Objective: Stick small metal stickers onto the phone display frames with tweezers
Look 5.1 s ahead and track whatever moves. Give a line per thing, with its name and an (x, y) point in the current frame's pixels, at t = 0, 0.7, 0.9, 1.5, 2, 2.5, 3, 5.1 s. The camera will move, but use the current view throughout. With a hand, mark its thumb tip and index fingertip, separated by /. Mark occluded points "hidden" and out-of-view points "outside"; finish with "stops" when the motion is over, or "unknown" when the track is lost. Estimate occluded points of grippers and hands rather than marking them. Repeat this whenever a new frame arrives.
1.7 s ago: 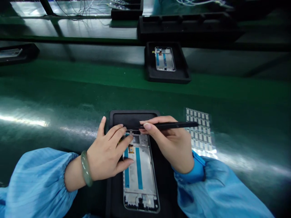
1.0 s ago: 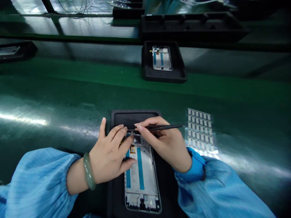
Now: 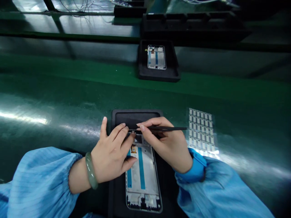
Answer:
black tweezers: (160, 129) (157, 131) (154, 131) (152, 129) (156, 130) (152, 126) (149, 124) hidden
black tray with phone display frame: (141, 166) (141, 166) (141, 166) (141, 166) (141, 166) (141, 166) (141, 166) (58, 70)
left hand: (138, 156)/(135, 135) (137, 157)/(135, 134) (137, 157)/(135, 134) (137, 156)/(134, 133) (137, 157)/(135, 134) (138, 157)/(135, 134) (137, 156)/(134, 134) (75, 80)/(72, 74)
right hand: (141, 127)/(142, 125) (140, 127)/(140, 126) (139, 127)/(138, 127) (138, 126)/(136, 126) (138, 127)/(138, 125) (136, 125)/(135, 125) (135, 124)/(134, 124) unknown

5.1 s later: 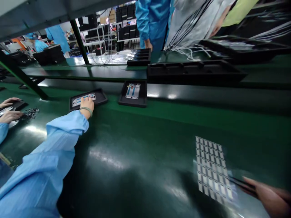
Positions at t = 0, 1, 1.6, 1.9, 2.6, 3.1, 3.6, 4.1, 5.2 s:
black tray with phone display frame: (87, 100) (94, 90) stops
black tray with phone display frame: (133, 93) (134, 100) (153, 188) (150, 191) stops
clear sheet of metal stickers: (213, 170) (213, 170) (213, 170) (213, 170) (209, 177) (210, 178) (207, 177) (211, 181) (228, 199)
left hand: (96, 107)/(95, 103) (127, 115)/(127, 114) outside outside outside outside (214, 212)/(215, 211) (213, 206)/(213, 209) outside

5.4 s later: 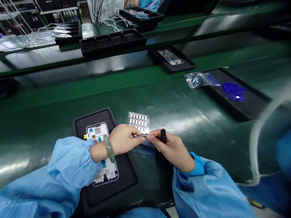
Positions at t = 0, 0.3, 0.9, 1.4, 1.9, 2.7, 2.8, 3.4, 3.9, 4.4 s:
black tweezers: (163, 136) (162, 138) (168, 135) (167, 133) (161, 132) (153, 134) (151, 129) (172, 128) (165, 128) (168, 124)
clear sheet of metal stickers: (139, 127) (140, 127) (144, 126) (142, 128) (140, 127) (136, 123) (136, 122) (136, 118) (135, 116) (135, 116)
left hand: (144, 138)/(142, 141) (144, 138)/(144, 141) (142, 136)/(141, 136) (142, 136)/(136, 143) (141, 136)/(140, 140) (143, 139)/(140, 140) (142, 139)/(140, 138) (143, 141)/(144, 131) (142, 140)/(143, 133) (145, 142)/(144, 131)
right hand: (147, 136)/(147, 139) (148, 136)/(148, 140) (151, 134)/(151, 136) (150, 133)/(150, 137) (146, 134)/(148, 136) (141, 134)/(140, 134) (139, 131)/(142, 132) (162, 123)/(163, 126) (151, 124)/(155, 127) (156, 120)/(158, 122)

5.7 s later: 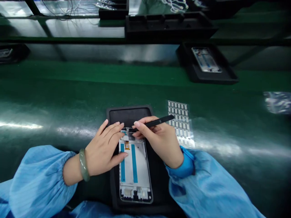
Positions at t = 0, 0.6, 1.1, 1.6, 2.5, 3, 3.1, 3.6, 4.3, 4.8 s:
black tweezers: (152, 123) (151, 125) (150, 125) (155, 127) (149, 131) (150, 133) (152, 134) (150, 134) (152, 132) (149, 132)
left hand: (126, 153)/(126, 136) (127, 152)/(126, 136) (127, 152)/(130, 135) (131, 153)/(128, 133) stops
right hand: (135, 122)/(137, 125) (134, 123)/(136, 125) (133, 124)/(135, 126) (134, 125)/(135, 122) (132, 129)/(131, 126) (133, 129)/(131, 127) (133, 129)/(132, 126) (133, 129)/(132, 127) (133, 128)/(132, 126) (131, 129)/(130, 126)

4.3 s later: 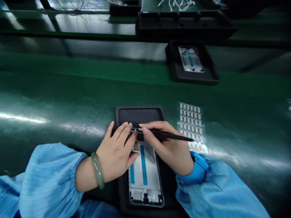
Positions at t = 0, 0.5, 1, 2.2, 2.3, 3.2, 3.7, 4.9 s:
black tweezers: (165, 134) (161, 135) (157, 131) (164, 127) (161, 128) (159, 125) (161, 125) (156, 128)
right hand: (144, 129)/(143, 126) (141, 130)/(140, 127) (139, 128)/(138, 125) (143, 124)/(143, 123) stops

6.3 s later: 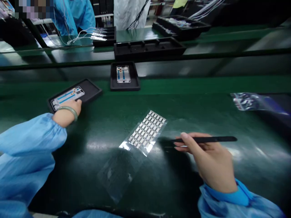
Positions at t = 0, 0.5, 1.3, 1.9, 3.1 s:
black tweezers: (205, 140) (194, 140) (214, 141) (197, 136) (209, 136)
black tray with phone display frame: (74, 97) (71, 75) stops
clear sheet of metal stickers: (146, 131) (146, 131) (166, 122) stops
small metal sticker: hidden hidden hidden (170, 139) (184, 136)
left hand: (82, 109)/(80, 106) (95, 102)/(95, 91) (169, 154)/(165, 130) (169, 145)/(169, 136) (108, 94)/(108, 93)
right hand: (179, 134)/(184, 135) (171, 136)/(176, 136) (190, 132)/(194, 136) (181, 129)/(183, 134) (197, 128)/(198, 132)

